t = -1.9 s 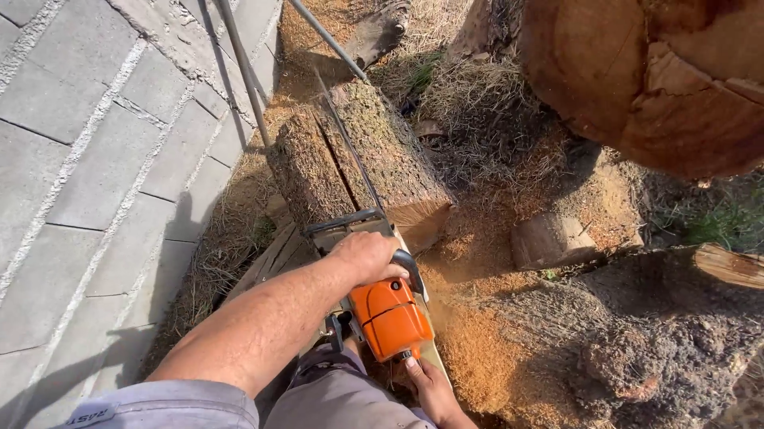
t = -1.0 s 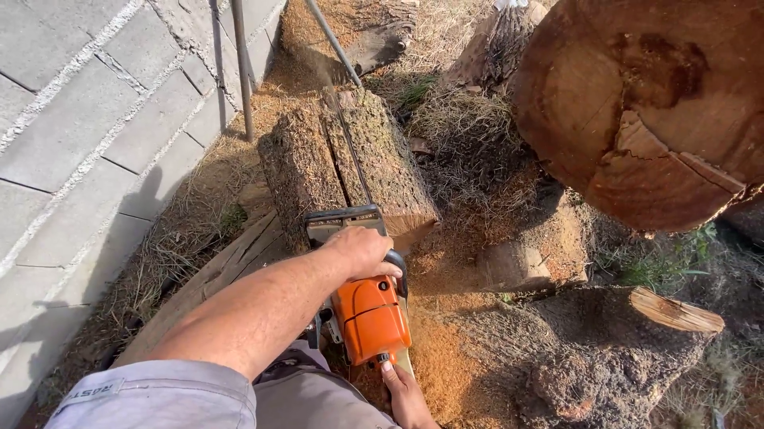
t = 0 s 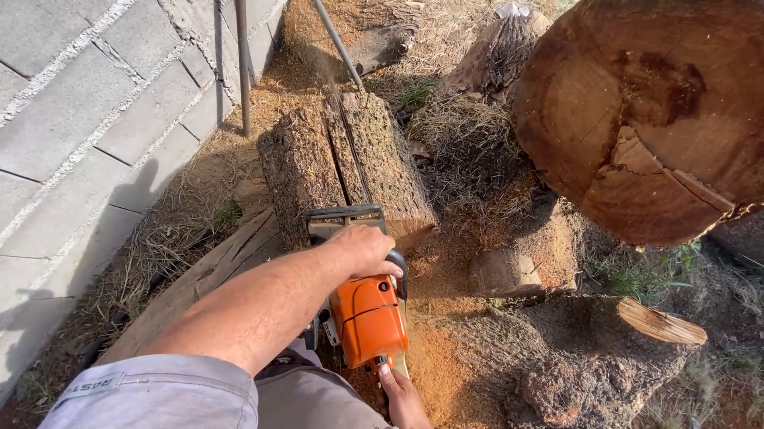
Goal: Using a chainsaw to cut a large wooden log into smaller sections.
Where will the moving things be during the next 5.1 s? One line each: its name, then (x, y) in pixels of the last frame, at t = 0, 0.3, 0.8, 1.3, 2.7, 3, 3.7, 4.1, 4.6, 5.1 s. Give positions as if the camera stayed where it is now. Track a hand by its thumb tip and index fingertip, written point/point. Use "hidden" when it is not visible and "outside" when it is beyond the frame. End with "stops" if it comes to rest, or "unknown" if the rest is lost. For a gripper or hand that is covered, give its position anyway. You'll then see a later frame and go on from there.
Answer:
orange chainsaw: (365, 296) (365, 297) (365, 296) (363, 294) (360, 290) (360, 286) (372, 293) (386, 304) (389, 309) (393, 316)
left hand: (401, 280)/(382, 262) (401, 279)/(383, 262) (401, 277)/(383, 261) (400, 274)/(383, 259) (400, 267)/(387, 254) (400, 265)/(388, 254) (408, 276)/(395, 261) (419, 288)/(403, 274) (415, 296)/(397, 278) (411, 304)/(397, 292)
right hand: (383, 364)/(381, 390) (383, 363)/(383, 392) (383, 364)/(384, 391) (382, 363)/(384, 390) (380, 362)/(386, 392) (381, 359)/(382, 389) (391, 365)/(387, 358) (399, 372)/(394, 363) (406, 370)/(395, 368) (411, 362)/(400, 373)

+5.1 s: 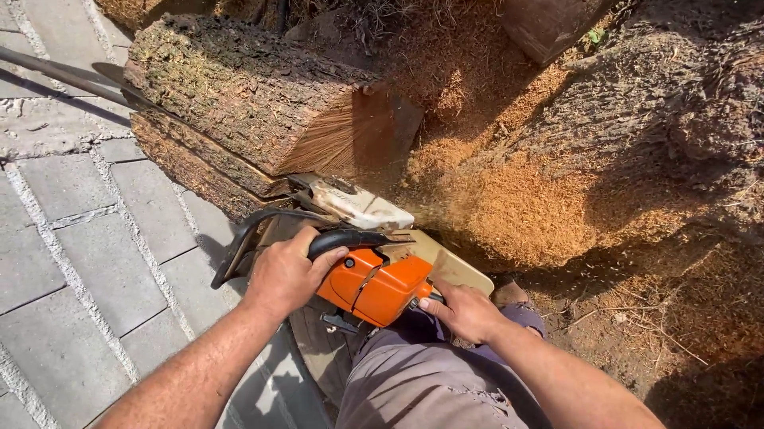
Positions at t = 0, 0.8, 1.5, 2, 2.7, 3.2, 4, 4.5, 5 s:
orange chainsaw: (347, 273) (365, 271) (355, 274) (364, 271) (333, 281) (309, 292) (293, 296) (288, 294) (282, 295)
left hand: (343, 254)/(320, 253) (362, 256)/(339, 252) (352, 257)/(327, 247) (356, 255)/(338, 247) (323, 271)/(315, 253) (290, 280)/(285, 256) (270, 277)/(265, 255) (268, 277)/(263, 251) (265, 275)/(259, 250)
right hand: (416, 293)/(429, 296) (423, 286)/(432, 280) (419, 296)/(425, 272) (425, 294)/(428, 274) (397, 312)/(407, 291) (379, 324)/(393, 327) (369, 329)/(384, 346) (358, 336)/(384, 339) (350, 339)/(375, 339)

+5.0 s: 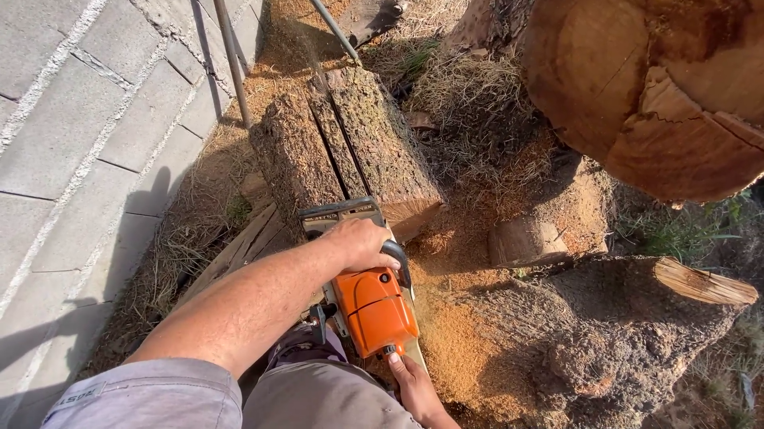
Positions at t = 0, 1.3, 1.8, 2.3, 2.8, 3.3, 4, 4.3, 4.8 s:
orange chainsaw: (365, 288) (366, 286) (366, 285) (365, 281) (363, 279) (362, 277) (385, 291) (397, 299) (394, 304)
left hand: (399, 270)/(387, 251) (398, 267)/(388, 250) (398, 263)/(392, 247) (398, 260)/(391, 245) (397, 257)/(392, 244) (394, 257)/(392, 242) (412, 275)/(395, 259) (413, 282)/(394, 268) (417, 292)/(399, 279)
right hand: (391, 350)/(383, 364) (391, 351)/(396, 378) (392, 350)/(396, 378) (392, 349)/(387, 361) (392, 348)/(388, 355) (390, 349)/(388, 369) (411, 353)/(412, 348) (426, 345)/(418, 358) (416, 349)/(409, 358)

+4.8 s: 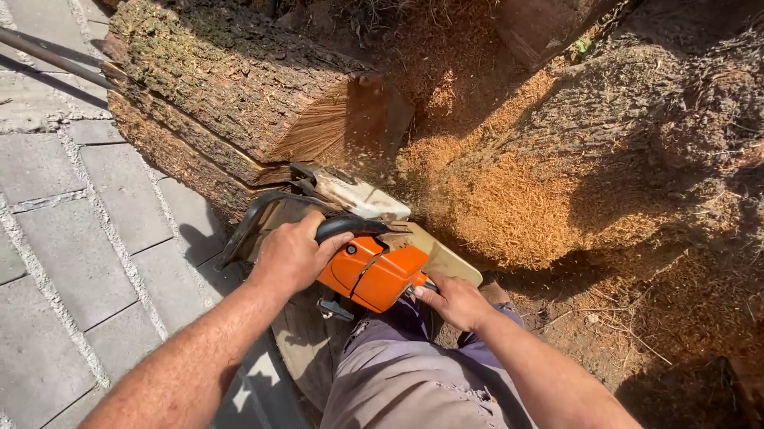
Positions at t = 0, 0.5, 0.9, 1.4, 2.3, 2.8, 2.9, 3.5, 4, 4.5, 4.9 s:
orange chainsaw: (349, 261) (364, 261) (355, 265) (371, 260) (341, 264) (322, 272) (317, 271) (296, 277) (285, 280) (283, 277) (278, 277)
left hand: (350, 241)/(326, 237) (365, 242)/(342, 240) (356, 239)/(334, 236) (372, 244)/(350, 237) (339, 244)/(322, 234) (312, 249)/(304, 234) (308, 251)/(302, 232) (286, 254)/(283, 235) (269, 257)/(272, 239) (266, 254)/(266, 235) (260, 256)/(261, 234)
right hand: (413, 285)/(425, 288) (419, 279)/(428, 277) (415, 283)/(428, 285) (421, 274)/(429, 270) (408, 296)/(423, 270) (390, 308)/(413, 281) (388, 308)/(412, 282) (367, 323)/(388, 311) (358, 328)/(377, 317) (358, 326)/(384, 307) (355, 327)/(375, 313)

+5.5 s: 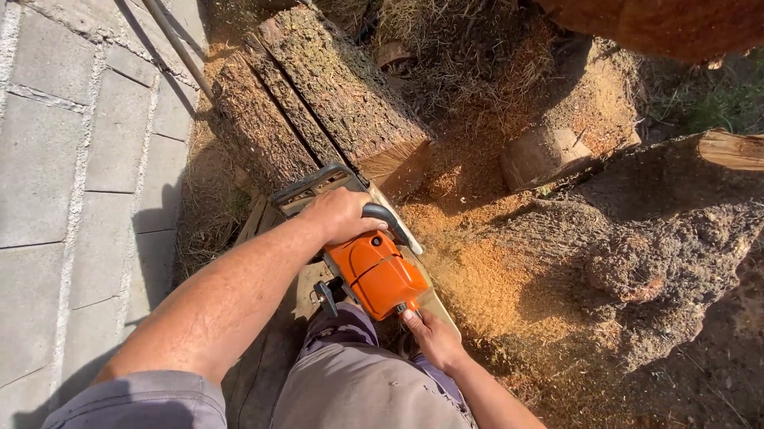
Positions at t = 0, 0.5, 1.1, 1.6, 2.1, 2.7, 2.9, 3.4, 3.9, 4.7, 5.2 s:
orange chainsaw: (364, 255) (392, 263) (399, 270) (399, 268) (397, 273) (390, 271) (387, 272) (377, 263) (370, 262) stops
left hand: (386, 230)/(378, 219) (414, 242)/(390, 235) (418, 254)/(398, 246) (418, 249)/(399, 243) (413, 258)/(395, 250) (407, 251)/(385, 237) (407, 250)/(383, 237) (395, 238)/(374, 228) (391, 236)/(368, 224) stops
right hand: (407, 312)/(411, 312) (429, 305)/(427, 309) (431, 303)/(429, 305) (431, 304)/(429, 310) (425, 302)/(426, 304) (427, 308)/(426, 303) (427, 311)/(429, 299) (417, 311)/(423, 303) (410, 313)/(419, 303) (407, 312)/(415, 298) (406, 313)/(414, 294)

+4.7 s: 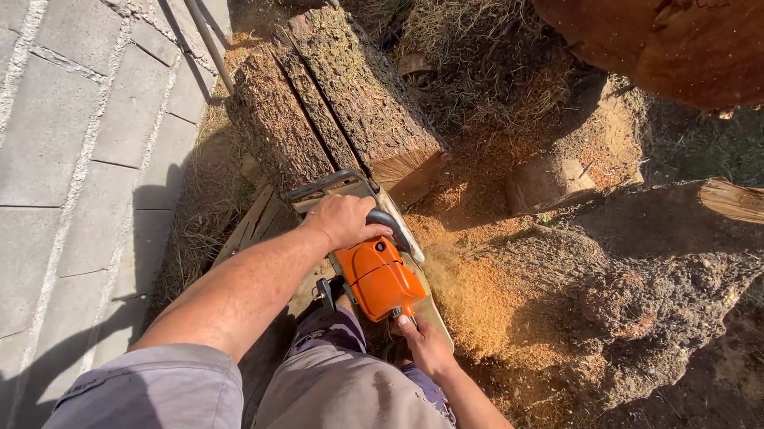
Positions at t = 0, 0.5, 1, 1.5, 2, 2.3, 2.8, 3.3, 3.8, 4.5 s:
orange chainsaw: (368, 260) (367, 259) (364, 259) (366, 257) (389, 269) (393, 272) (400, 273) (397, 274) (394, 272) (378, 269)
left hand: (393, 234)/(371, 219) (392, 233)/(372, 220) (390, 232)/(373, 219) (393, 233)/(376, 223) (410, 248)/(384, 238) (412, 257)/(388, 247) (413, 263)/(392, 254) (414, 259)/(394, 251) (410, 260)/(392, 250) (400, 248)/(387, 237)
right hand: (402, 316)/(409, 303) (400, 316)/(409, 299) (398, 317)/(406, 305) (402, 316)/(408, 302) (421, 310)/(420, 309) (424, 311)/(422, 308) (427, 318)/(426, 322) (422, 309)/(422, 310) (414, 310)/(416, 310) (405, 312)/(402, 305)

